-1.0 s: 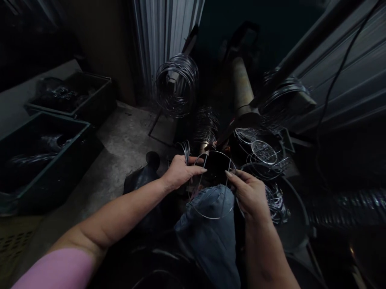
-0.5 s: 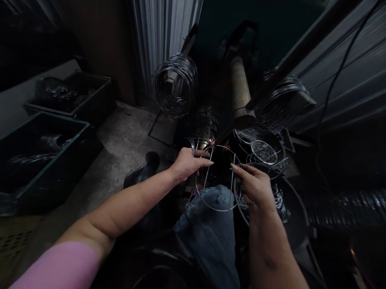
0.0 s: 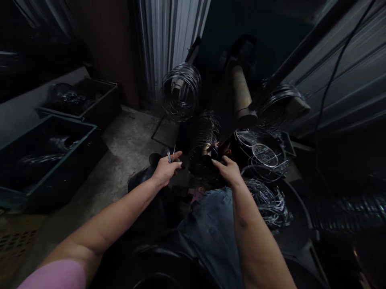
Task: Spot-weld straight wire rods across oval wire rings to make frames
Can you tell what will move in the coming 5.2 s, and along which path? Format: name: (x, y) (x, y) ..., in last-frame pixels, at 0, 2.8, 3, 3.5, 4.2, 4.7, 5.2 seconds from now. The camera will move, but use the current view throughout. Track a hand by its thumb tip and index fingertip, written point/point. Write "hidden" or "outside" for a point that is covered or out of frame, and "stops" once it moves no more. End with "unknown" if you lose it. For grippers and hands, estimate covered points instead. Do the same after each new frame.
wire ring frame: hidden (215, 228) (217, 229) (214, 242) (213, 245) (210, 227) (211, 187)
small bunch of wire rings: (170, 157) (191, 204) (192, 206) (185, 221) (181, 225) (181, 212) (181, 180)
handful of straight wire rods: hidden (291, 285) outside outside outside (269, 249) (203, 185)
left hand: (183, 162)/(182, 152) (203, 226)/(202, 207) (204, 230)/(203, 207) (199, 248)/(198, 219) (194, 254)/(197, 220) (189, 233)/(195, 207) (195, 196)/(198, 178)
right hand: (213, 160)/(217, 162) (294, 277)/(289, 275) (299, 282)/(303, 287) (280, 285)/(277, 279) outside/(303, 281) (263, 245)/(266, 236) (203, 221)/(202, 199)

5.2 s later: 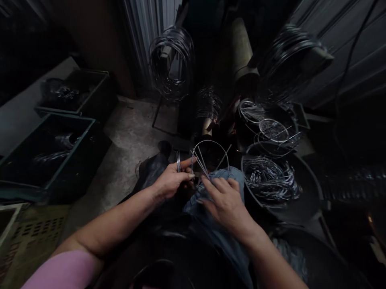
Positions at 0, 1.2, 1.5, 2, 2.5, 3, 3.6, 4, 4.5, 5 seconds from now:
wire ring frame: (210, 166) (223, 152) (224, 150) (210, 156) (197, 164) (201, 160) (201, 158) (201, 150) stops
small bunch of wire rings: (179, 162) (184, 143) (185, 142) (170, 150) (157, 156) (160, 152) (161, 149) (161, 144) (162, 142) (160, 153)
handful of straight wire rods: (202, 165) (201, 148) (201, 145) (219, 151) (196, 163) (200, 159) (198, 159) (200, 151) (201, 146) (199, 151)
left hand: (194, 177)/(197, 159) (200, 159)/(205, 142) (201, 157)/(206, 140) (187, 163)/(192, 148) (174, 171)/(178, 154) (177, 166)/(181, 151) (178, 162)/(182, 148) (178, 156)/(182, 141) (180, 154)/(183, 140) (179, 159)/(183, 154)
right hand: (203, 199)/(202, 178) (205, 175)/(200, 161) (206, 172)/(200, 159) (212, 188)/(208, 165) (208, 191)/(198, 176) (212, 191)/(202, 173) (208, 185)/(202, 172) (209, 177)/(204, 164) (212, 173)/(206, 161) (208, 176)/(204, 165)

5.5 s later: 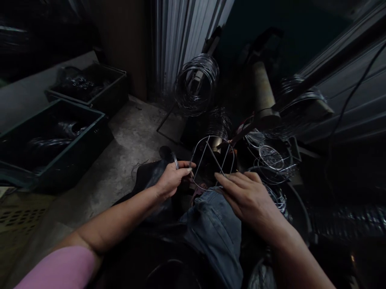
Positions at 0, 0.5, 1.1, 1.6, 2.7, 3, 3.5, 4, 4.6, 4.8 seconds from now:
wire ring frame: (212, 165) (191, 185) (205, 199) (210, 184) (218, 166) (216, 167) (228, 174) (232, 172) hidden hidden
small bunch of wire rings: (176, 162) (184, 183) (177, 168) (179, 160) (184, 147) (192, 143) (207, 146) (210, 147) (184, 178) (187, 182)
handful of straight wire rods: (217, 161) (224, 176) (231, 194) (236, 177) (239, 165) (238, 172) (250, 180) (254, 182) (240, 187) (236, 188)
left hand: (193, 170)/(195, 166) (195, 204)/(201, 203) (191, 174)/(196, 173) (198, 173)/(199, 167) (205, 152)/(204, 149) (214, 155)/(208, 148) (226, 161)/(223, 154) (228, 156)/(223, 157) (196, 187)/(205, 185) (199, 195)/(207, 198)
right hand: (218, 188)/(210, 175) (204, 219)/(199, 219) (230, 199)/(227, 200) (227, 176)/(229, 180) (234, 157)/(233, 159) (234, 165)/(233, 168) (248, 173)/(245, 176) (251, 171)/(248, 174) (198, 188)/(195, 184) (192, 192)/(187, 189)

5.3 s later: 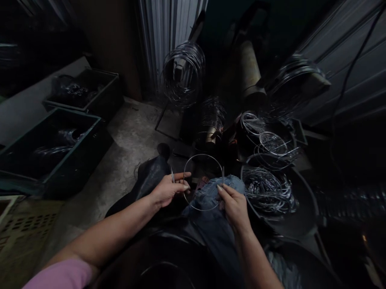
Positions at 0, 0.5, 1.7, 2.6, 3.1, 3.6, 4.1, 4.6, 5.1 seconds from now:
wire ring frame: (203, 182) (209, 178) (226, 169) (229, 159) (210, 168) (204, 167) (204, 164) (205, 158) (207, 154)
small bunch of wire rings: (173, 176) (178, 173) (189, 160) (192, 151) (173, 156) (167, 157) (166, 154) (168, 149) (169, 147)
handful of straight wire rods: (223, 181) (229, 175) (212, 158) (211, 151) hidden hidden hidden hidden hidden
left hand: (188, 188)/(190, 174) (194, 183)/(195, 170) (207, 171)/(211, 162) (210, 161)/(214, 153) (191, 169)/(195, 161) (184, 168)/(188, 159) (184, 164)/(187, 156) (185, 159)/(188, 151) (188, 156)/(191, 149)
right hand: (218, 186)/(215, 185) (208, 209)/(213, 187) (206, 188)/(204, 172) (211, 179)/(205, 165) (214, 198)/(212, 177) (203, 199)/(206, 177) (204, 194)/(205, 173) (206, 186)/(208, 167) (208, 183)/(209, 165)

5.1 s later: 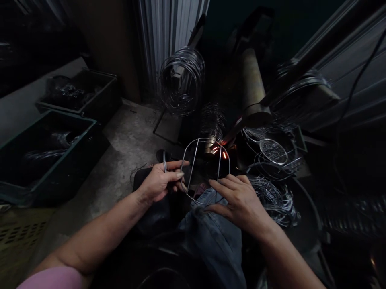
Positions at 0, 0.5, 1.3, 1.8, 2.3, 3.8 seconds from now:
wire ring frame: (206, 171) (206, 169) (206, 188) (209, 174) (206, 176) (226, 180)
small bunch of wire rings: (165, 162) (170, 177) (168, 168) (169, 155) (169, 156) (200, 147)
left hand: (185, 173)/(189, 164) (171, 174)/(180, 176) (187, 177)/(189, 169) (190, 162)/(192, 156) (188, 165)/(190, 159) (222, 162)/(219, 156)
right hand: (207, 205)/(208, 183) (179, 179)/(178, 176) (219, 171)/(222, 177) (221, 154)/(223, 160) (218, 159)/(221, 163) (249, 173)/(248, 173)

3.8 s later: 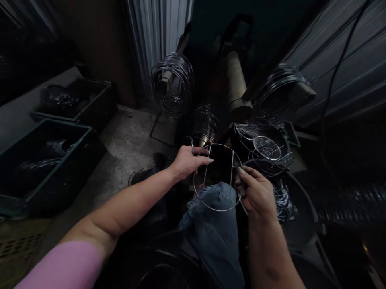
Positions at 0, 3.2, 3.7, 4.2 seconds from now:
wire ring frame: hidden (207, 228) (211, 231) (212, 236)
small bunch of wire rings: (192, 146) (181, 208) (184, 209) (185, 210)
handful of straight wire rods: hidden hidden (274, 274) outside
left hand: (213, 160)/(210, 154) (192, 229)/(194, 208) (195, 234)/(198, 211) (193, 233)/(199, 213)

